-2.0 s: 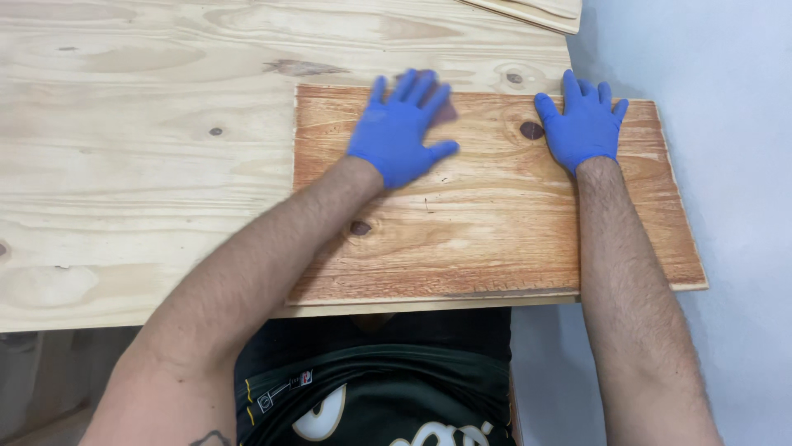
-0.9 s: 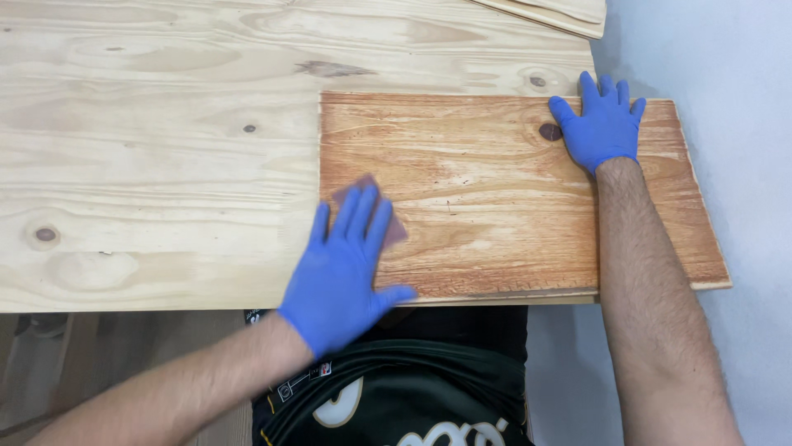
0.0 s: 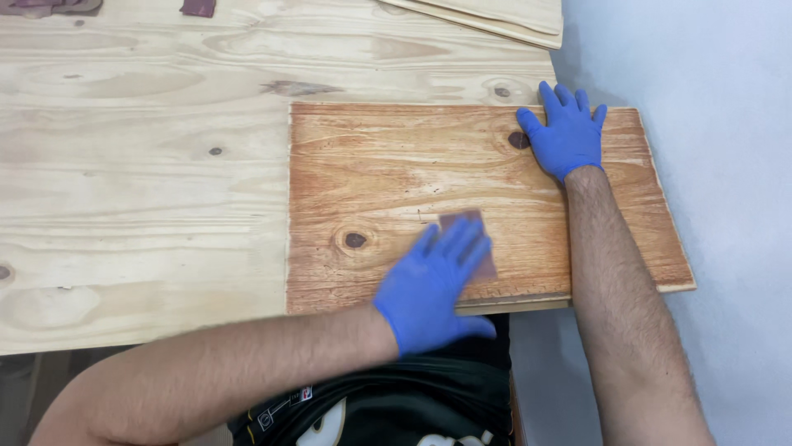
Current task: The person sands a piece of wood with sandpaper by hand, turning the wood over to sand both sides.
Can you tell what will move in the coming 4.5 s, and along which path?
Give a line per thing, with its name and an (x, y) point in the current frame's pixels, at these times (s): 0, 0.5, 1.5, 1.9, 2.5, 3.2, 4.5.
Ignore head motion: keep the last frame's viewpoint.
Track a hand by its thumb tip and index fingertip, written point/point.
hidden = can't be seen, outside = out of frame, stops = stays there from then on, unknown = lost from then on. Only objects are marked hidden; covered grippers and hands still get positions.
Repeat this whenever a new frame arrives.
small maroon sandpaper piece: (467, 247) (481, 238) (338, 177) (351, 172) (423, 212) (349, 236) (304, 119)
left hand: (493, 325)/(484, 233) (492, 315)/(496, 228) (373, 239)/(355, 168) (387, 249)/(375, 169) (315, 141)/(273, 92) (303, 163)/(295, 108) (294, 167)/(293, 90)
right hand: (519, 111)/(540, 86) (516, 112)/(542, 85) (517, 112)/(538, 86) (518, 114)/(539, 86) (394, 288)/(411, 191) (315, 327)/(333, 214) (273, 174)/(289, 103)

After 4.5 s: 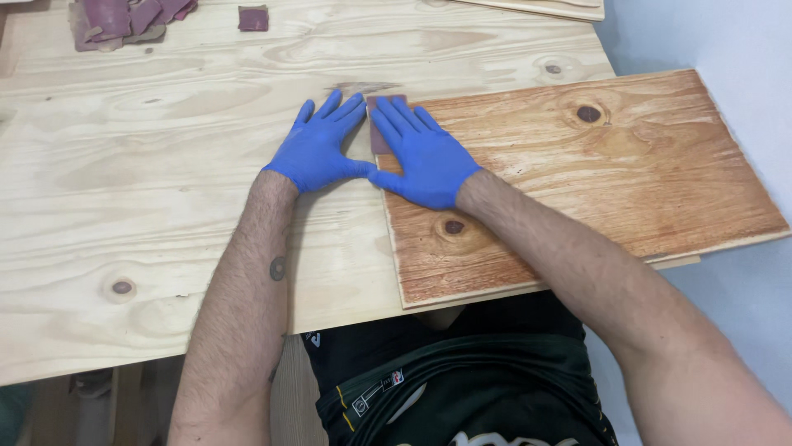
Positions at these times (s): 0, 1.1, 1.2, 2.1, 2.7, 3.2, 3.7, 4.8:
small maroon sandpaper piece: (390, 124) (397, 158) (407, 220) (419, 245) (400, 117) (431, 271) (423, 258) (672, 225)
left hand: (382, 172)/(368, 100) (381, 170)/(370, 103) (381, 169)/(371, 100) (389, 172)/(369, 103) (381, 173)/(367, 102) (381, 173)/(369, 100) (383, 174)/(373, 100) (436, 180)/(420, 135)
right hand: (368, 181)/(372, 112) (367, 233)/(381, 144) (388, 318)/(390, 203) (394, 354)/(404, 232) (361, 178)/(382, 103) (413, 363)/(414, 250) (412, 348)/(409, 242) (593, 255)/(675, 197)

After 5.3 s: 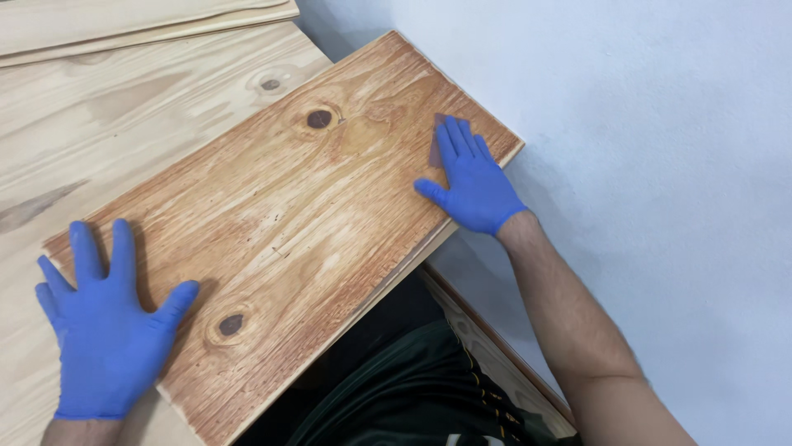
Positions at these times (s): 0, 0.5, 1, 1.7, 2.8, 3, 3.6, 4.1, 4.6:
small maroon sandpaper piece: (449, 142) (359, 149) (291, 266) (250, 271) (152, 229) (135, 189) (133, 286) (237, 377) (426, 192)
left hand: (198, 281)/(124, 224) (199, 285)/(137, 230) (197, 278)/(140, 224) (188, 273)/(133, 226) (92, 270)/(57, 230) (135, 301)/(52, 228) (138, 305)/(52, 229) (129, 306)/(53, 227) (113, 320)/(39, 236)
right hand: (411, 183)/(439, 118) (327, 208)/(336, 124) (296, 348)/(261, 235) (270, 363)/(223, 258) (167, 307)/(130, 227) (125, 262)/(111, 182) (145, 390)/(108, 280) outside/(195, 365) (398, 237)/(410, 173)

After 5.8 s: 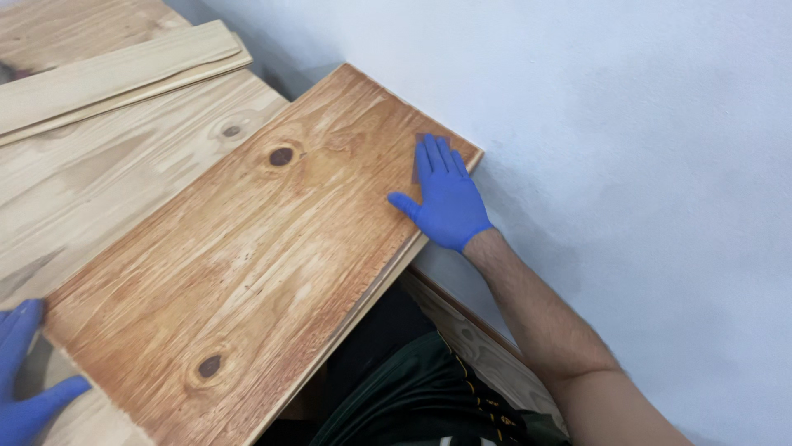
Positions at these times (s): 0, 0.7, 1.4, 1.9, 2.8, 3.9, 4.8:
small maroon sandpaper piece: (431, 160) (336, 98) (339, 104) (235, 345) (202, 184) (73, 320) (296, 164)
right hand: (387, 206)/(412, 144) (301, 137)/(317, 88) (305, 142)/(318, 89) (276, 428)/(214, 341) (185, 246)/(185, 175) (77, 415)/(53, 318) (272, 216)/(277, 145)

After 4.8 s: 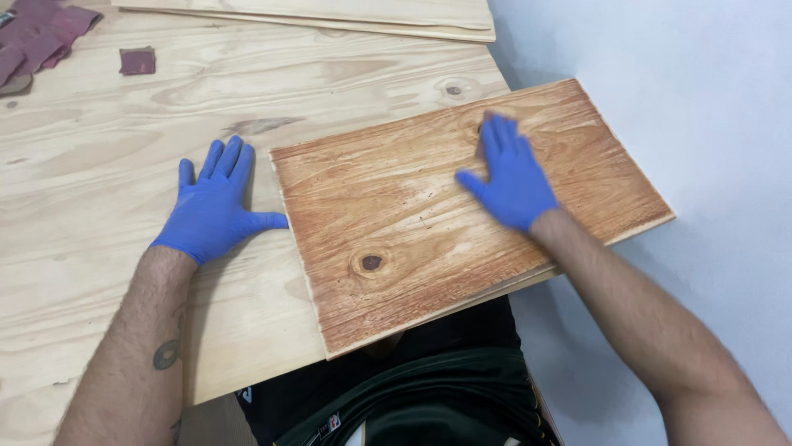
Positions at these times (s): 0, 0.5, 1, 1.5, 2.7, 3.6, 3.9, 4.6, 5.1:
small maroon sandpaper piece: (497, 138) (534, 146) (608, 188) (574, 120) (444, 244) (599, 144) (510, 229) (554, 172) (600, 174)
left hand: (288, 221)/(248, 146) (286, 225)/(253, 154) (285, 224)/(255, 157) (282, 226)/(254, 161) (277, 226)/(252, 162) (260, 223)/(241, 162) (262, 224)/(240, 159) (264, 225)/(246, 163) (272, 226)/(250, 166)
right hand: (456, 170)/(488, 115) (499, 178)/(522, 126) (573, 213)/(597, 166) (545, 146)/(562, 101) (424, 324)/(419, 226) (557, 167)/(579, 126) (475, 286)/(483, 207) (511, 218)/(528, 154) (559, 205)/(572, 157)

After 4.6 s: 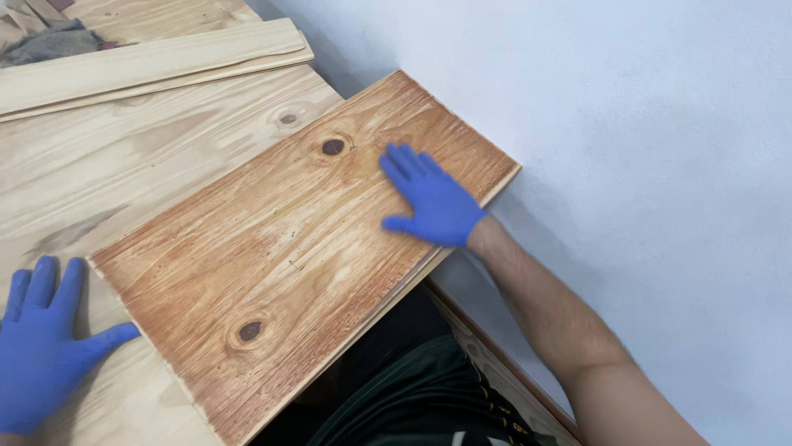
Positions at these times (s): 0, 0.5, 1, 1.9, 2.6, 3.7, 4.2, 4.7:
small maroon sandpaper piece: (403, 166) (448, 151) (426, 233) (488, 175) (429, 150) (496, 175) (382, 89) (373, 229)
left hand: (136, 330)/(84, 272) (144, 328)/(91, 273) (139, 326)/(86, 266) (138, 326)/(80, 288) (137, 328)/(80, 286) (131, 329)/(80, 270) (145, 327)/(92, 267) (147, 328)/(91, 274)
right hand: (379, 225)/(379, 156) (424, 193)/(422, 143) (416, 297)/(395, 223) (465, 209)/(475, 157) (397, 187)/(407, 135) (473, 227)/(472, 163) (352, 115)/(363, 74) (372, 314)/(347, 219)

